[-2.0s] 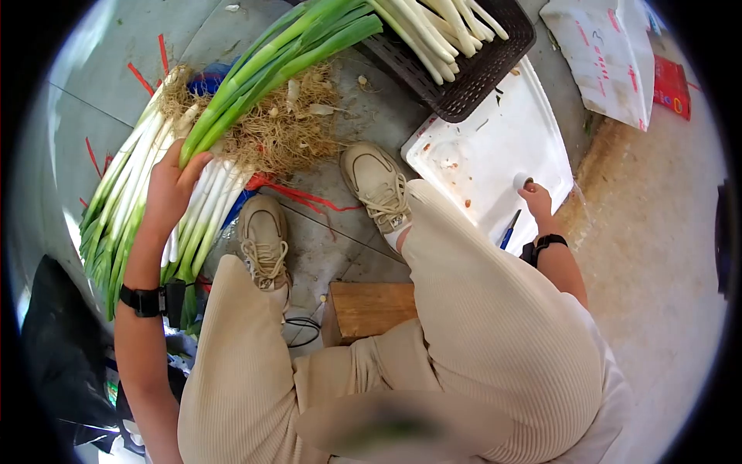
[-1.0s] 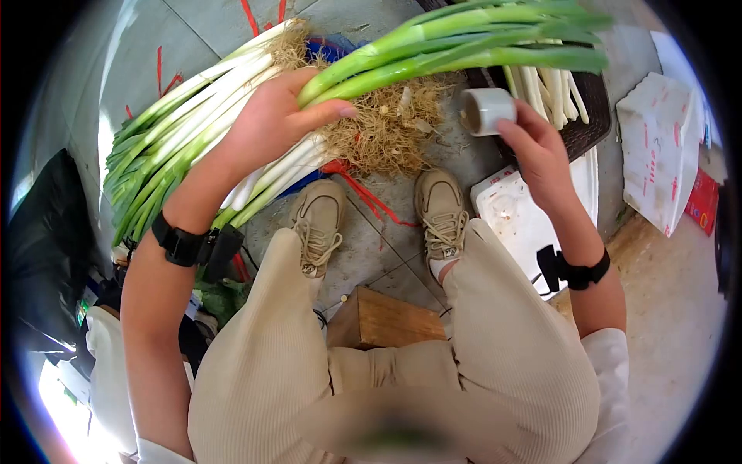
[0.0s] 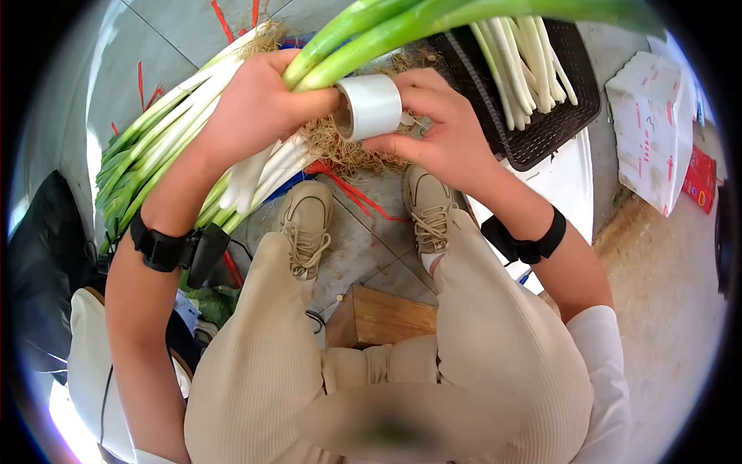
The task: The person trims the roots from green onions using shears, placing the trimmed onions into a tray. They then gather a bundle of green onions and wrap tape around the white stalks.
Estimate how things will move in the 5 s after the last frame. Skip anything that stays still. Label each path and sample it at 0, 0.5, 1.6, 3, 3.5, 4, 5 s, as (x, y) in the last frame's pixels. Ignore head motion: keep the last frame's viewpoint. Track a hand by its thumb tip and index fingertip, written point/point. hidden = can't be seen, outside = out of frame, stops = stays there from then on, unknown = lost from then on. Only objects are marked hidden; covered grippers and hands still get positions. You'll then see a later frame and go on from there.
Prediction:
bunch of trimmed green onions: (333, 53) (351, 54) (342, 36) (344, 11) (343, 14) (330, 5) outside
roll of clear tape: (368, 107) (381, 101) (380, 80) (390, 58) (389, 56) (384, 44) (394, 20)
left hand: (333, 96)/(324, 88) (350, 90)/(348, 72) (354, 66)/(340, 66) (361, 47)/(346, 52) (359, 46)/(344, 45) (354, 35)/(341, 37) (354, 13)/(339, 22)
right hand: (373, 143)/(373, 92) (388, 93)/(381, 98) (393, 102)/(418, 99) (444, 105)/(459, 94) (405, 84)/(411, 83) (399, 96)/(400, 97) (393, 107)/(392, 89)

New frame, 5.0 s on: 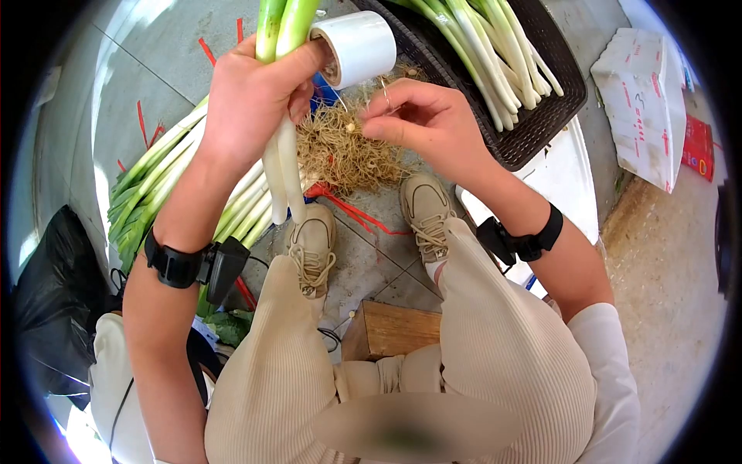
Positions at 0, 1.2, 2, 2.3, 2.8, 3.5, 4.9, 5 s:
bunch of trimmed green onions: (282, 32) (315, 28) (346, 46) (336, 34) (342, 40) (360, 56) (368, 55) (368, 56)
roll of clear tape: (354, 49) (371, 69) (395, 105) (396, 83) (444, 48) (406, 78) stops
left hand: (316, 49)/(305, 59) (337, 60)/(328, 66) (369, 92)/(359, 95) (366, 75)/(355, 84) (372, 77)/(348, 72) (375, 96)/(339, 83) (369, 65)/(338, 101) (363, 60)/(341, 105)
right hand: (364, 130)/(363, 112) (379, 180)/(381, 173) (404, 112)/(428, 82) (387, 122)/(398, 83) (419, 92)/(426, 60) (386, 63)/(409, 86) (371, 91)/(396, 77) (379, 95)/(396, 80)

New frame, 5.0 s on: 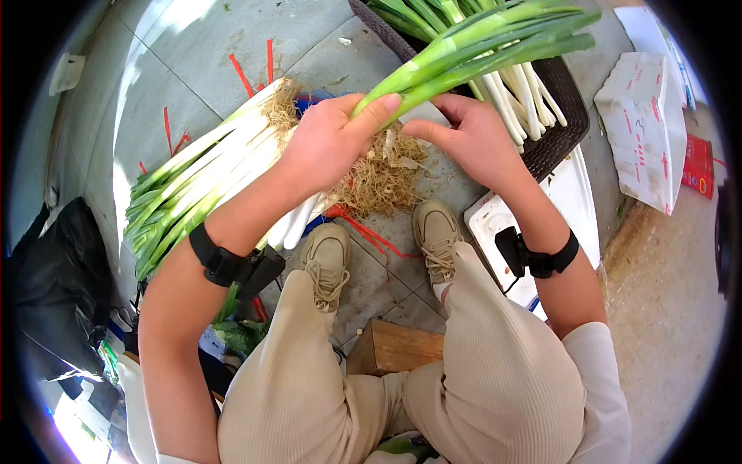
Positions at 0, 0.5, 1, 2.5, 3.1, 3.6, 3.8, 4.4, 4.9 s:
bunch of trimmed green onions: (395, 94) (438, 152) (425, 166) (413, 125) (417, 127) (409, 106) (408, 104) (410, 113) (420, 143)
roll of clear tape: (424, 118) hidden hidden hidden (438, 156) (423, 138) (420, 136) (433, 131) (441, 165)
left hand: (392, 99)/(370, 136) (431, 129)/(403, 182) (418, 144)/(399, 193) (398, 140)/(414, 126) (392, 148)/(379, 114) (370, 141)/(360, 114) (369, 143)/(358, 119) (380, 137)/(383, 157) (390, 148)/(389, 170)
right hand: (404, 130)/(417, 115) (440, 170)/(414, 103) (439, 182)/(431, 149) (427, 142)/(413, 77) (427, 142)/(418, 99) (423, 110)/(411, 78) (423, 119)/(407, 81) (419, 135)/(408, 66) (433, 159)/(421, 122)

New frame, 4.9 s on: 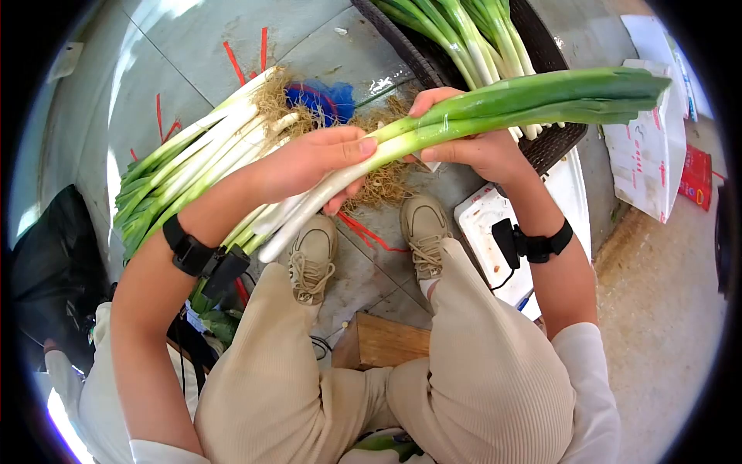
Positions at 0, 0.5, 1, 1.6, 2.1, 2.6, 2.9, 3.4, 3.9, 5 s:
bunch of trimmed green onions: (408, 136) (407, 112) (383, 97) (409, 153) (403, 118) (410, 115) (418, 124) (390, 101) (408, 130) (416, 103)
roll of clear tape: (429, 159) (421, 141) (411, 138) (428, 172) (427, 145) (437, 138) (449, 151) (422, 132) (433, 150) (433, 147)
left hand: (376, 140)/(375, 162) (353, 137)/(355, 100) (349, 141)/(335, 121) (367, 223)/(357, 214) (355, 151)/(351, 124) (349, 130)/(368, 151) (375, 148)/(378, 143) (348, 140)/(349, 84) (357, 164)/(370, 123) (344, 150)/(372, 94)
right hand: (421, 152)/(410, 114) (409, 126)/(410, 89) (405, 149)/(390, 90) (423, 169)/(396, 115) (418, 142)/(402, 89) (420, 139)/(416, 58) (432, 140)/(422, 92) (411, 134)/(407, 65) (423, 156)/(398, 78) (434, 132)/(415, 111)

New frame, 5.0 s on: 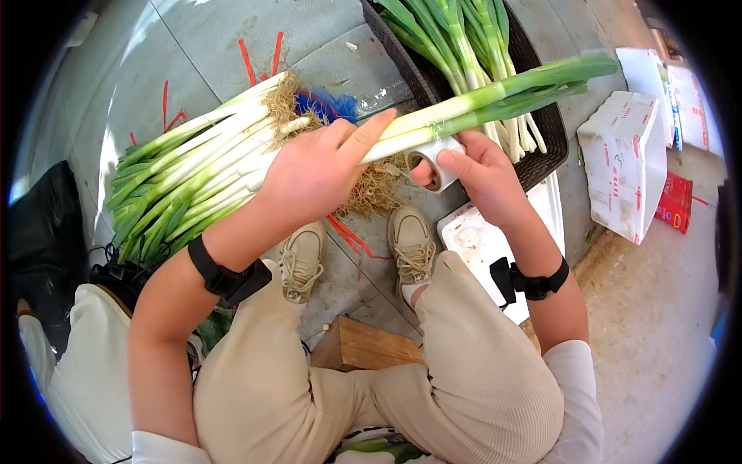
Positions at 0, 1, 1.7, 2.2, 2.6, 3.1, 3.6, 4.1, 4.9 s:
bunch of trimmed green onions: (424, 125) (444, 128) (425, 138) (442, 140) (427, 141) (411, 147) (420, 127) (415, 118) (437, 105)
roll of clear tape: (435, 164) (443, 161) (436, 164) (445, 172) (438, 172) (437, 170) (438, 162) (427, 150) (442, 140)
left hand: (356, 158)/(389, 114) (397, 155)/(430, 111) (396, 167)/(411, 124) (425, 165)/(433, 128) (436, 170)/(408, 138) (422, 187)/(393, 149) (416, 156)/(411, 109) (401, 132)/(397, 110) (447, 127)/(413, 103)
right hand: (438, 151)/(422, 132) (441, 138)/(437, 120) (424, 154)/(422, 92) (433, 154)/(434, 124) (434, 157)/(422, 122) (422, 163)/(415, 110) (428, 148)/(424, 124) (420, 137)/(411, 110) (442, 138)/(441, 79)

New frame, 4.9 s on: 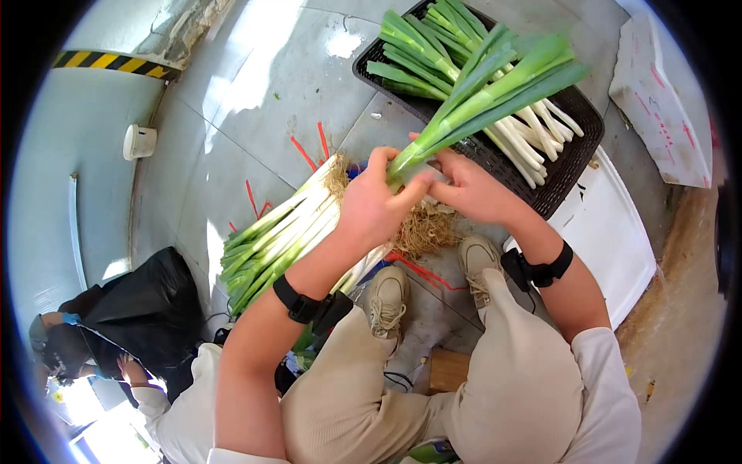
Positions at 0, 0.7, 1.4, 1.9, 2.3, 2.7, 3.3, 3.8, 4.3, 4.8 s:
bunch of trimmed green onions: (412, 157) (426, 165) (383, 156) (283, 154) (324, 167) (342, 182) (337, 213) (352, 222) (373, 220) (348, 211)
roll of clear tape: (427, 181) (446, 184) (437, 198) (461, 214) (414, 250) (422, 203) (406, 218) (435, 208) (437, 208) (425, 207)
left hand: (422, 171)/(399, 161) (454, 178)/(433, 177) (388, 156)/(370, 153) (302, 139)/(297, 138) (314, 156)/(322, 153) (317, 164)/(343, 163) (384, 204)/(373, 170) (396, 216)/(382, 197) (418, 211)/(408, 191) (404, 199)/(388, 182)
right hand: (422, 180)/(409, 133) (446, 185)/(431, 138) (435, 190)/(426, 149) (453, 202)/(438, 177) (397, 205)/(383, 212) (427, 158)/(404, 156) (394, 185)/(377, 184) (447, 150)/(410, 173) (436, 161)/(416, 178) (432, 211)/(420, 174)

